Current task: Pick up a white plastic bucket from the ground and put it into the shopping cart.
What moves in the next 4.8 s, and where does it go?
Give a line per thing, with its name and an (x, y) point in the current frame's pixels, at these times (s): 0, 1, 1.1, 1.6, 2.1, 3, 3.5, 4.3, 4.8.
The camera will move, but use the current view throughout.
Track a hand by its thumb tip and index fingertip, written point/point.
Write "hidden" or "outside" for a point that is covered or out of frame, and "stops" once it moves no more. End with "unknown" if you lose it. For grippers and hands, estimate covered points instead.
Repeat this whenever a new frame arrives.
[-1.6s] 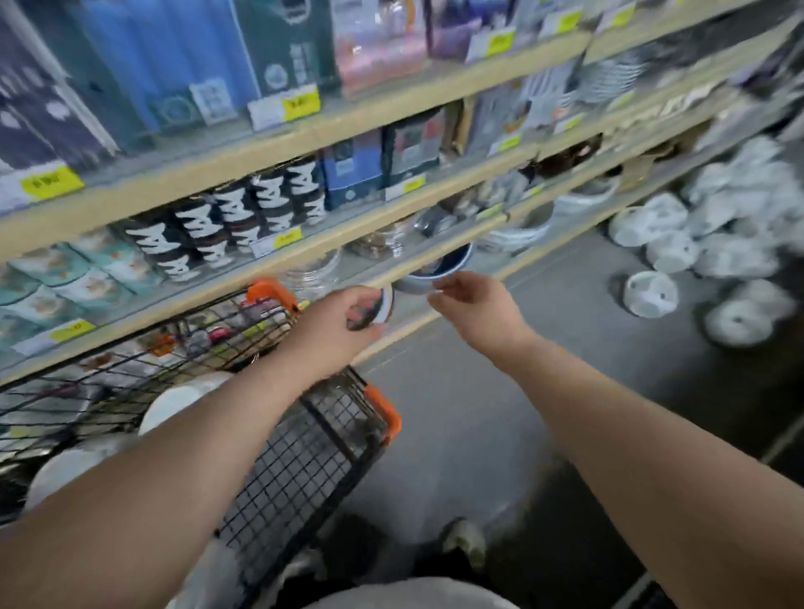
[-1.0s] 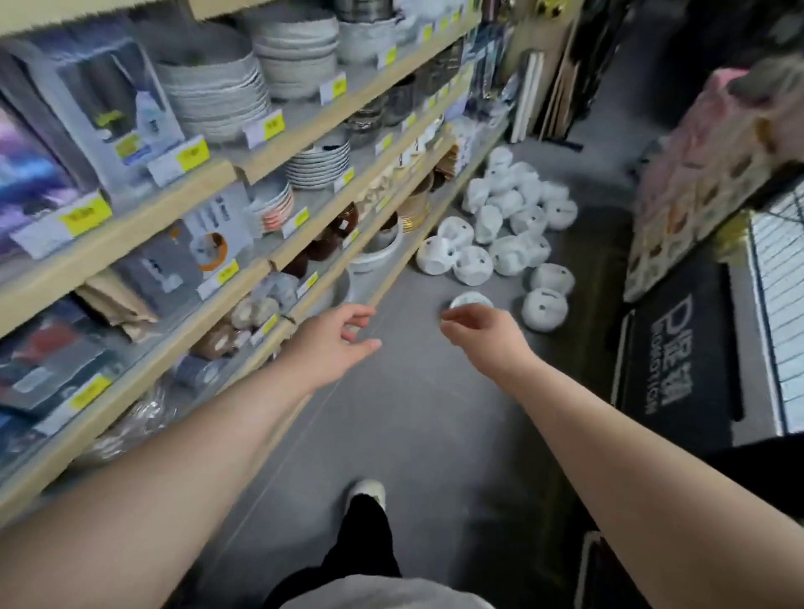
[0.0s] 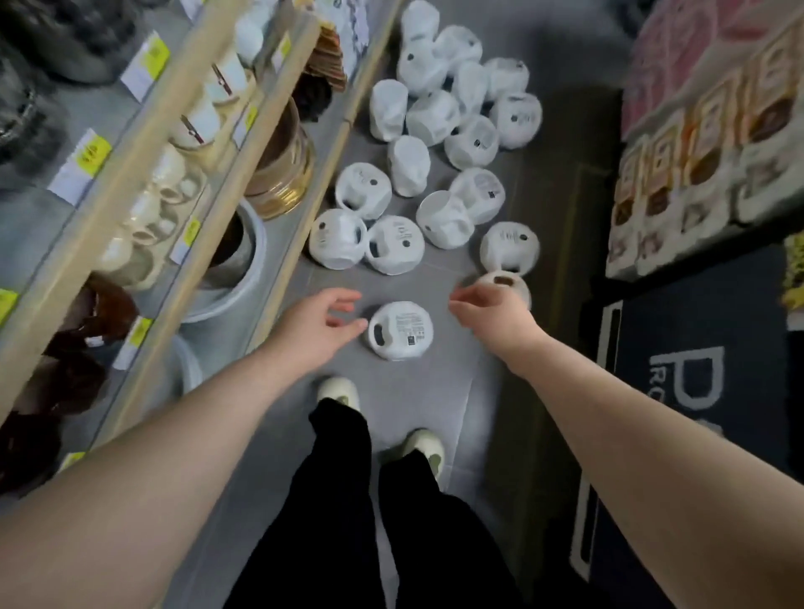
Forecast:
white plastic bucket: (401, 330) (401, 331) (399, 327) (377, 229) (274, 85) outside hidden hidden hidden
left hand: (365, 320)/(360, 293) (398, 320)/(387, 310) (396, 321)/(382, 303) (371, 222)/(353, 189) (269, 87)/(224, 47) outside unknown
right hand: (448, 302)/(448, 298) (403, 308)/(411, 304) (402, 307)/(412, 301) (384, 200)/(403, 191) (277, 41)/(302, 38) outside unknown

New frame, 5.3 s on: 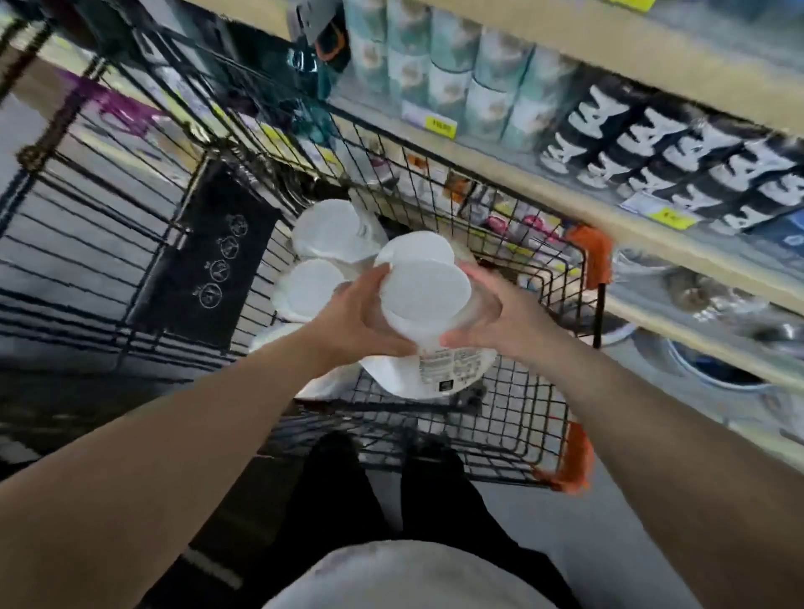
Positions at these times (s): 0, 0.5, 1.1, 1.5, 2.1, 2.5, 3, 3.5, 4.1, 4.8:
white plastic bucket: (427, 326) (426, 328) (423, 332) (453, 322) stops
left hand: (423, 354)/(393, 267) (405, 366)/(418, 290) (410, 339)/(420, 292) (595, 392)/(614, 372) outside outside outside outside outside outside
right hand: (435, 343)/(455, 263) (424, 368)/(453, 301) (430, 337)/(461, 311) (678, 445)/(688, 434) outside outside outside outside outside outside

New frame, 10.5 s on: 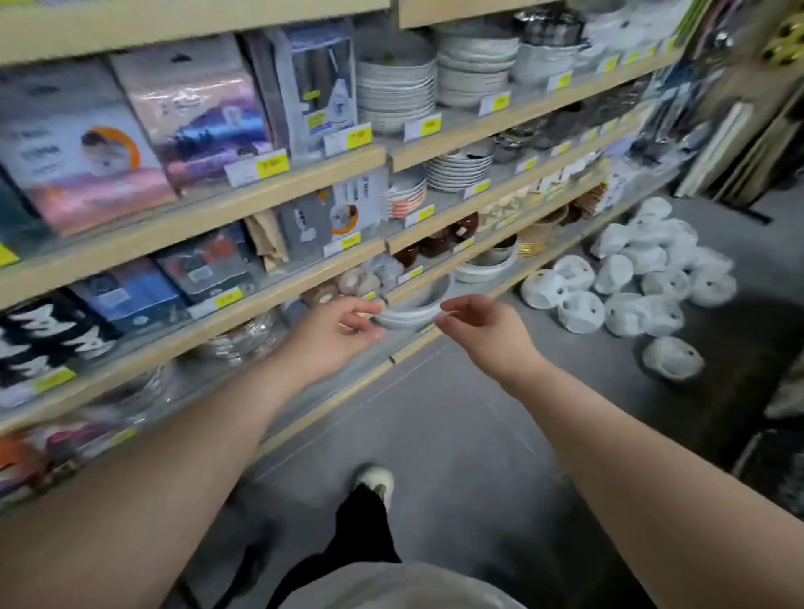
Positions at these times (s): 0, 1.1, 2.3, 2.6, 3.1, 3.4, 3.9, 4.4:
white plastic bucket: (627, 314) (627, 314) (632, 307) (634, 316) (673, 268) (718, 189) (721, 121) (673, 132)
left hand: (383, 333)/(384, 312) (692, 208)/(695, 205) (627, 291)/(623, 289) (635, 303)/(629, 300) (673, 255)/(665, 248) (713, 178)/(701, 171) (711, 112)/(685, 106) (676, 122)/(638, 122)
right hand: (437, 315)/(439, 309) (754, 222)/(753, 228) (634, 296)/(651, 304) (642, 306)/(658, 314) (685, 259)/(698, 264) (736, 176)/(748, 179) (734, 112)/(735, 107) (701, 118)/(676, 102)

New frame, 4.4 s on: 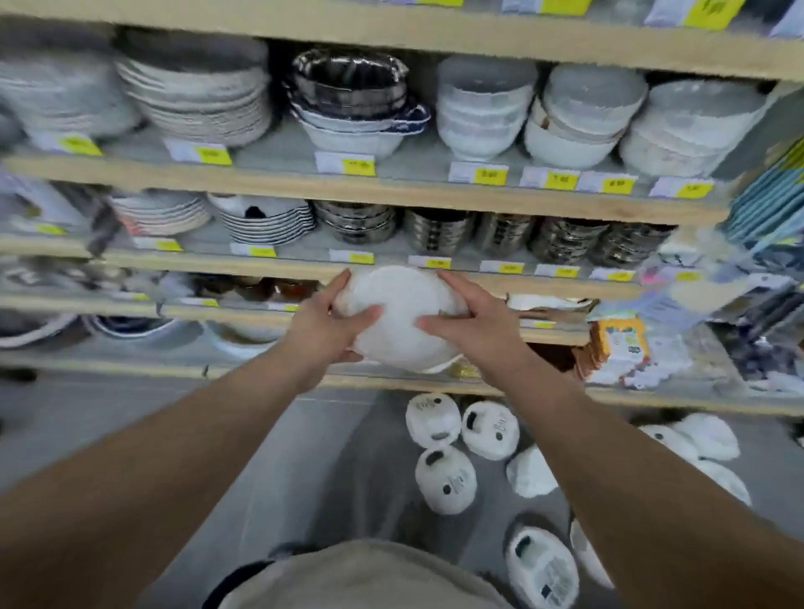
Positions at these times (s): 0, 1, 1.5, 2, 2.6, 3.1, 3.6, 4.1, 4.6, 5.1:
white plastic bucket: (402, 319) outside outside outside outside outside outside outside outside hidden
left hand: (378, 305)/(350, 271) outside outside outside outside outside outside outside outside outside
right hand: (415, 323)/(434, 273) outside outside outside outside outside outside outside outside outside

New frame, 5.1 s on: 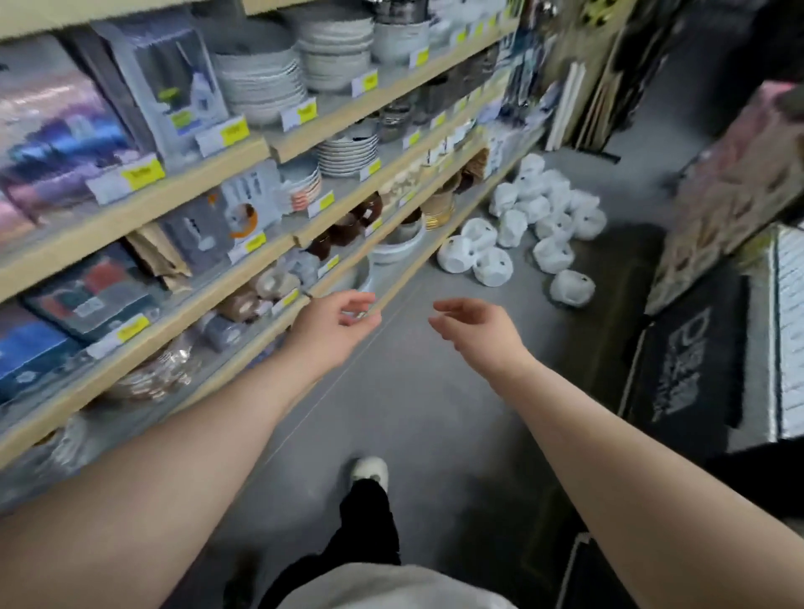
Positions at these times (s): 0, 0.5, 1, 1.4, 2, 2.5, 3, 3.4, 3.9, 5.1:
white plastic bucket: (572, 289) (572, 289) (572, 289) (572, 289) (572, 289) (572, 290) (589, 217) (589, 129) (549, 87) (418, 310)
left hand: (379, 316)/(377, 299) (493, 189)/(495, 182) (559, 152)/(560, 148) (589, 166)/(593, 161) (574, 270)/(567, 256) (569, 291)/(562, 272) (587, 214)/(580, 198) (598, 120)/(575, 103) (568, 82)/(532, 63) (469, 294)/(438, 315)
right hand: (433, 316)/(432, 306) (533, 201)/(537, 201) (602, 164)/(604, 167) (620, 179)/(626, 186) (591, 276)/(604, 277) (579, 293)/(597, 287) (603, 214)/(619, 208) (607, 123)/(625, 112) (572, 81)/(574, 62) (425, 286)/(356, 269)

